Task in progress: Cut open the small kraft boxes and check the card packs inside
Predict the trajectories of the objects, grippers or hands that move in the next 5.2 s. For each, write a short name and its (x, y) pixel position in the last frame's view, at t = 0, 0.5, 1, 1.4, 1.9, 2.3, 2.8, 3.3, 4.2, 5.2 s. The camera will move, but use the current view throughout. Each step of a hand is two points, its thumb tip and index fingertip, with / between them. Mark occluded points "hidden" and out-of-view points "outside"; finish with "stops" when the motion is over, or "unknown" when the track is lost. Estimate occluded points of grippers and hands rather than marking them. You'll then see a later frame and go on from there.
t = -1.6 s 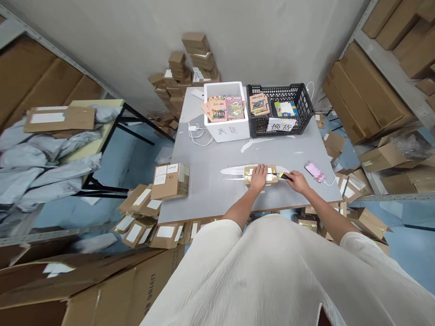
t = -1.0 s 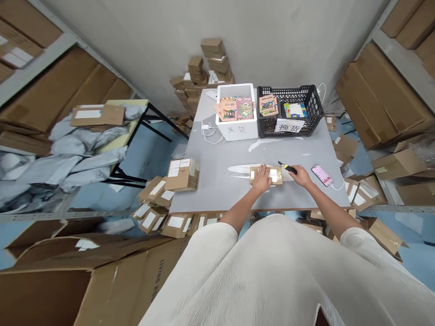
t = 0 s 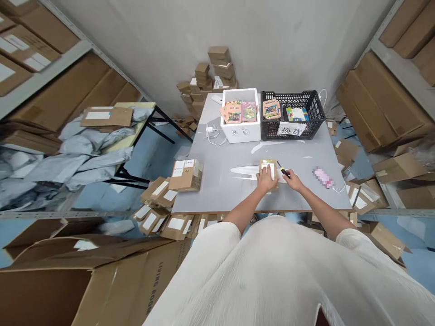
black and yellow utility knife: (284, 171) (286, 183) (289, 177) (284, 176) (296, 183) (288, 181) (288, 182) (292, 176) (284, 169) (289, 169)
left hand: (277, 177)/(270, 165) (268, 184)/(275, 172) (266, 186)/(273, 178) (267, 185)/(273, 177) (271, 181)/(273, 170) (267, 176)/(271, 168) (269, 174)/(271, 168) (267, 175)/(270, 170) (262, 180)/(255, 168) (259, 177)/(252, 167)
right hand: (283, 175)/(284, 174) (280, 176)/(282, 178) (290, 180)/(290, 180) (285, 177)/(285, 179) (291, 180)/(293, 183) (289, 183)/(285, 179) (288, 184)/(285, 179) (294, 180)/(291, 174) (283, 173)/(283, 171) (286, 171)/(288, 171)

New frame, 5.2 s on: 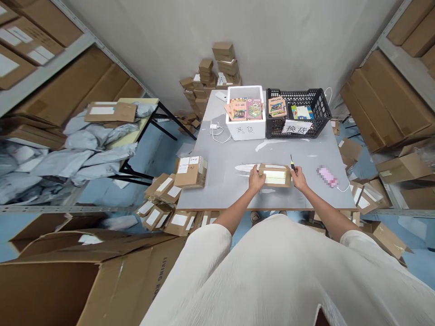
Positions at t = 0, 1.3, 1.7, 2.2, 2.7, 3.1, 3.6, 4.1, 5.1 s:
black and yellow utility knife: (293, 167) (273, 168) (281, 169) (297, 170) (306, 173) (301, 173) (295, 171) (303, 180) (300, 178)
left hand: (263, 174)/(256, 165) (262, 183)/(268, 174) (264, 182)/(268, 173) (266, 178)/(267, 170) (273, 178)/(275, 171) (280, 179)/(282, 173) (279, 180)/(281, 174) (279, 180)/(282, 173) (277, 171)/(281, 166)
right hand: (291, 169)/(292, 169) (274, 169)/(274, 171) (281, 170)/(282, 174) (296, 171)/(298, 175) (307, 172)/(308, 177) (303, 176)/(302, 177) (299, 172)/(297, 173) (297, 182)/(301, 185) (300, 181)/(297, 176)

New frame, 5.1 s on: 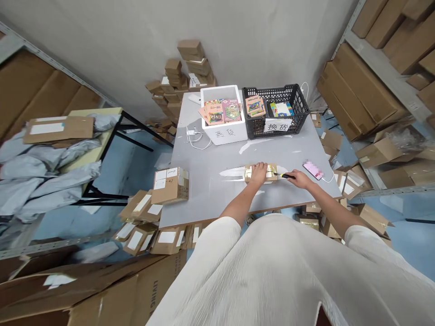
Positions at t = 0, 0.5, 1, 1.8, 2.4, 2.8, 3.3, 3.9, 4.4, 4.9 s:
small kraft box: (261, 173) (261, 174) (261, 175) (261, 171) (270, 164) (274, 162) (266, 170) (256, 174) stops
black and yellow utility knife: (287, 176) (286, 175) (286, 167) (272, 167) (284, 171) (292, 172) (283, 172) (281, 173) (279, 168) (289, 177)
left hand: (264, 172)/(267, 166) (262, 176)/(267, 166) (266, 177)/(265, 169) (255, 178)/(257, 173) (277, 172)/(270, 162) (280, 175)/(274, 161) (260, 181)/(265, 168) (262, 181)/(267, 172) (261, 182)/(267, 173) (264, 175)/(266, 166)
right hand: (288, 179)/(284, 175) (287, 178)/(284, 172) (287, 171)/(286, 166) (273, 171)/(273, 169) (280, 167)/(281, 168) (289, 168)/(290, 170) (280, 167)/(281, 170) (283, 174)/(282, 174) (281, 168)/(279, 170) (288, 175)/(287, 176)

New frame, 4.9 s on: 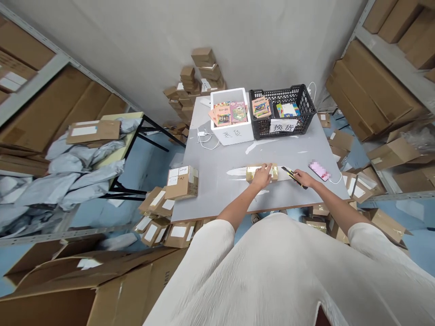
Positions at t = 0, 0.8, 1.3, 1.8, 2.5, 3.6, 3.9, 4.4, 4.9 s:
black and yellow utility knife: (294, 177) (287, 175) (285, 174) (283, 171) (295, 171) (293, 174) stops
left hand: (269, 175)/(271, 165) (268, 170)/(270, 164) (268, 171)/(270, 162) (268, 173)/(270, 162) (262, 182)/(260, 169) (257, 180)/(250, 168) (256, 181)/(249, 168) (255, 181)/(253, 176) (256, 183)/(256, 179)
right hand: (293, 175)/(292, 176) (289, 178)/(286, 173) (287, 177)/(284, 172) (285, 175)/(284, 169) (294, 176)/(297, 174) (280, 172)/(279, 168) (279, 165)/(279, 160) (275, 163)/(274, 163) (273, 171)/(270, 165)

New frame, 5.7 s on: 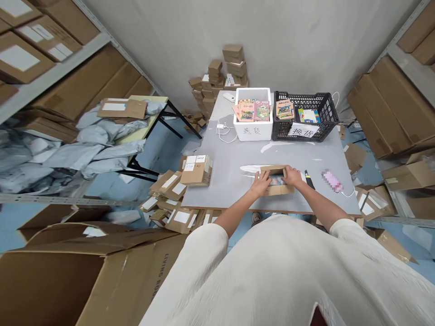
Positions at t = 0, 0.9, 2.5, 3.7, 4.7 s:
card pack in clear wrap: (276, 180) (276, 180) hidden (304, 167) (306, 177)
left hand: (268, 193)/(272, 182) (267, 191)/(267, 171) (265, 192)/(267, 170) (264, 192)/(264, 170) (264, 191)/(266, 176)
right hand: (281, 178)/(283, 170) (297, 174)/(300, 167) (271, 185)/(268, 188) (310, 169)/(313, 173) (291, 186)/(288, 181)

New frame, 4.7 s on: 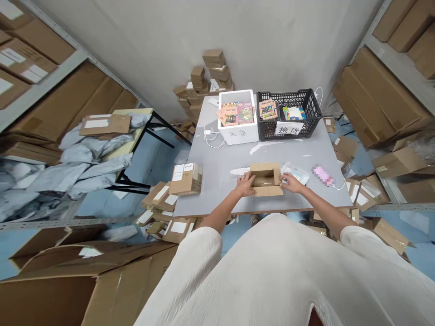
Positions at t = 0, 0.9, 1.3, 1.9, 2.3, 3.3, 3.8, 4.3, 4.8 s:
small kraft box: (265, 179) (253, 162) (236, 158) (229, 158) stops
card pack in clear wrap: (296, 173) (296, 173) (296, 173) (296, 173) (296, 173) (290, 176) (291, 179) (281, 180) (278, 180)
left hand: (255, 193)/(257, 177) (249, 174)/(252, 177) (232, 172)/(234, 170) (233, 168)/(238, 166) (257, 171)/(262, 170) (286, 187)/(289, 183) unknown
right hand: (282, 185)/(279, 180) (269, 174)/(267, 168) (250, 167)/(248, 161) (252, 165)/(250, 160) (283, 176)/(281, 172) (295, 176)/(294, 172) (294, 175)/(295, 178) (285, 176)/(284, 178) (290, 179)/(286, 175)

